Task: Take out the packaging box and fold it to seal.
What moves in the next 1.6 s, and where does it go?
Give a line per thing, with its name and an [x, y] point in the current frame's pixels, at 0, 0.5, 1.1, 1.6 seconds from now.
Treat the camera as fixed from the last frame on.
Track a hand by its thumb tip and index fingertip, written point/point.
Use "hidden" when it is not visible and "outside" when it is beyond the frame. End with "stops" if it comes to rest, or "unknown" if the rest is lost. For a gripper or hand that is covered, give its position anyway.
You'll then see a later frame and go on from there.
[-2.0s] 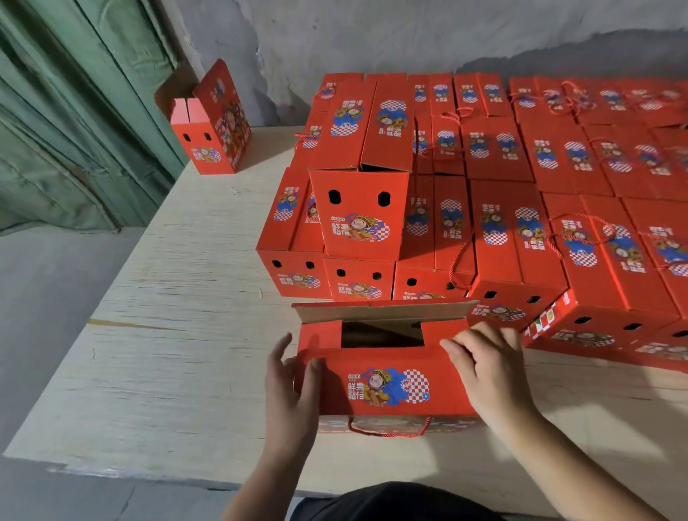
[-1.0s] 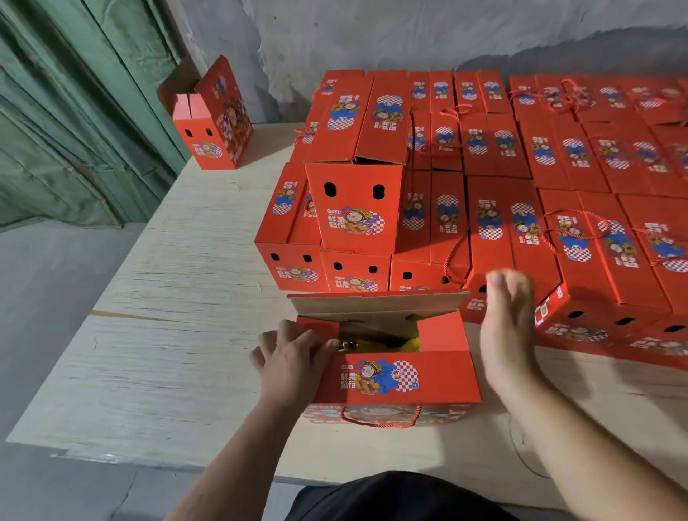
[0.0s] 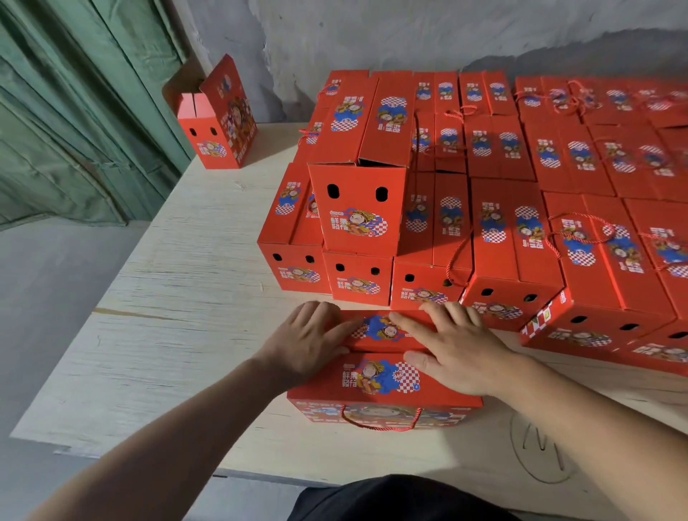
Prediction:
left hand: [350, 341]/[356, 310] [364, 338]/[343, 297] [356, 346]/[321, 304] [374, 388]/[389, 401]
right hand: [407, 350]/[397, 307] [409, 329]/[410, 303] [396, 342]/[403, 308] [370, 308]/[363, 306]

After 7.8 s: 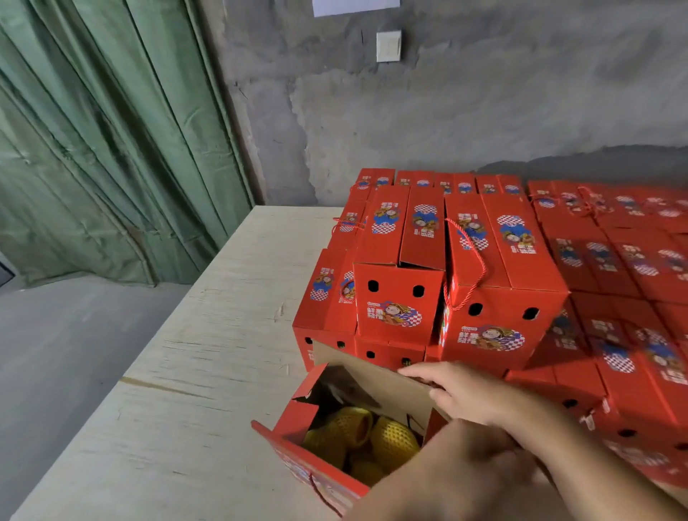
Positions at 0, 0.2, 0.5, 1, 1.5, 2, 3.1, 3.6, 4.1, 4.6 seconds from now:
red fruit gift box: hidden hidden [364, 449] [386, 445] [383, 444] [381, 447] [382, 448] [380, 449] [376, 445] [382, 445]

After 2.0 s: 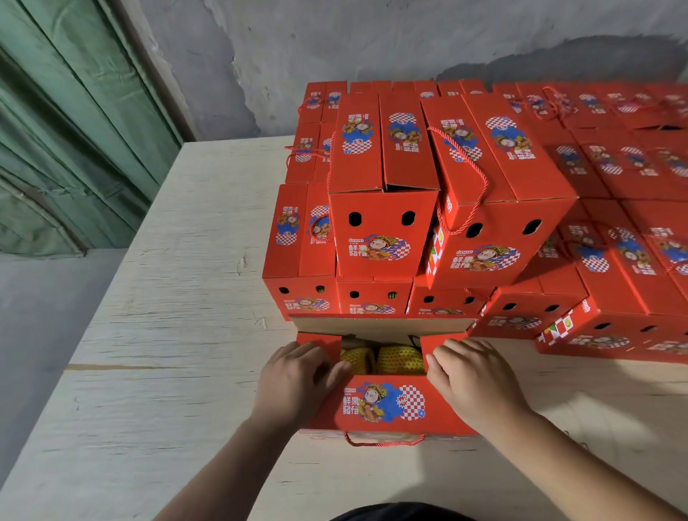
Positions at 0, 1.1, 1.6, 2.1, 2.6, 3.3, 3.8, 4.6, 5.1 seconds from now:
red fruit gift box: [384, 387] [385, 387] [383, 388] [377, 385] [383, 383] [384, 396] [437, 396] outside outside
left hand: [345, 361]/[323, 373] [325, 363]/[321, 338] [365, 365]/[367, 320] [363, 358]/[363, 319] [315, 419]/[334, 435] [388, 333]/[417, 330] [280, 367]/[291, 354] unknown
right hand: [435, 349]/[450, 372] [414, 372]/[417, 325] [411, 367]/[403, 321] [392, 373]/[396, 328] [370, 323]/[373, 332] [374, 407]/[359, 354] [443, 288]/[418, 273] unknown

